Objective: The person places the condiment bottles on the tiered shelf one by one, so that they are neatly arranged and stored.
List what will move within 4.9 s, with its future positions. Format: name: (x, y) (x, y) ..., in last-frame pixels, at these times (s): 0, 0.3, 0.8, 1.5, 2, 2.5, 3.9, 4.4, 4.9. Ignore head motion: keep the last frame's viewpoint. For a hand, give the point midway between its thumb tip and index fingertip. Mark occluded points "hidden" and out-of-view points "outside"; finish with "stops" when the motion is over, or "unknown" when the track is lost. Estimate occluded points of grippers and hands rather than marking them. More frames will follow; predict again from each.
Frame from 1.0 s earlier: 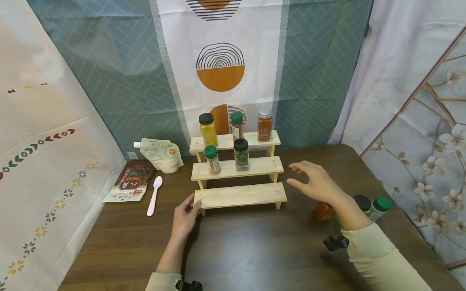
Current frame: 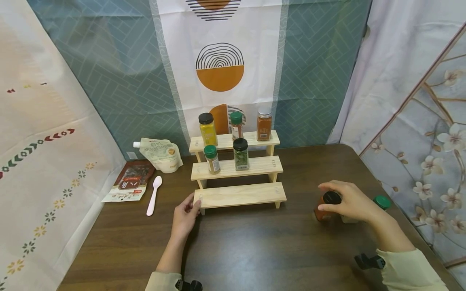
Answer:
red spice jar with black lid: (327, 206) (326, 205) (326, 205) (313, 186) (302, 173) (293, 162) (267, 153) stops
right hand: (316, 198) (323, 202) (323, 200) (312, 181) (301, 167) (291, 155) (269, 142) (289, 156) (305, 171)

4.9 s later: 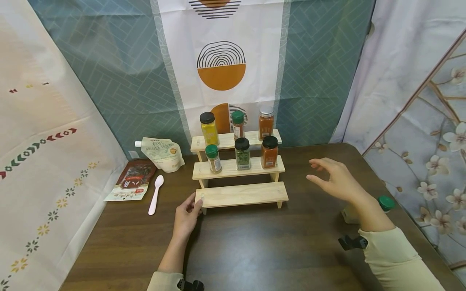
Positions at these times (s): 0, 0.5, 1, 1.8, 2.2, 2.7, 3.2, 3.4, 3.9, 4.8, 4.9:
beige spice jar with black lid: (350, 214) (350, 214) (350, 214) (356, 210) (354, 209) (339, 204) (323, 196) (316, 192) (299, 185) (265, 184) (262, 185)
right hand: (307, 170) (324, 181) (339, 192) (356, 203) (354, 201) (339, 197) (321, 190) (314, 186) (296, 179) (259, 177) (256, 178)

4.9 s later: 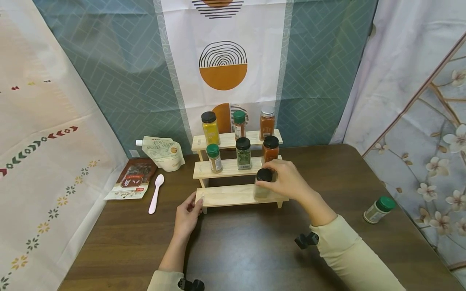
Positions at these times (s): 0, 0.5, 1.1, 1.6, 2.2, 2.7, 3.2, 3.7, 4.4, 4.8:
beige spice jar with black lid: (263, 184) (243, 185) (232, 185) stops
right hand: (257, 177) (235, 178) (224, 178) (243, 176) (271, 179) (293, 181) (320, 180) (351, 179) (371, 191) (373, 197)

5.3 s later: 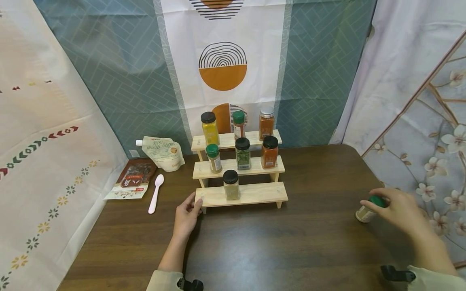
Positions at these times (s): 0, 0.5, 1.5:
pale spice bottle with green lid: (370, 209) (338, 197) (283, 182)
right hand: (364, 199) (333, 190) (277, 177)

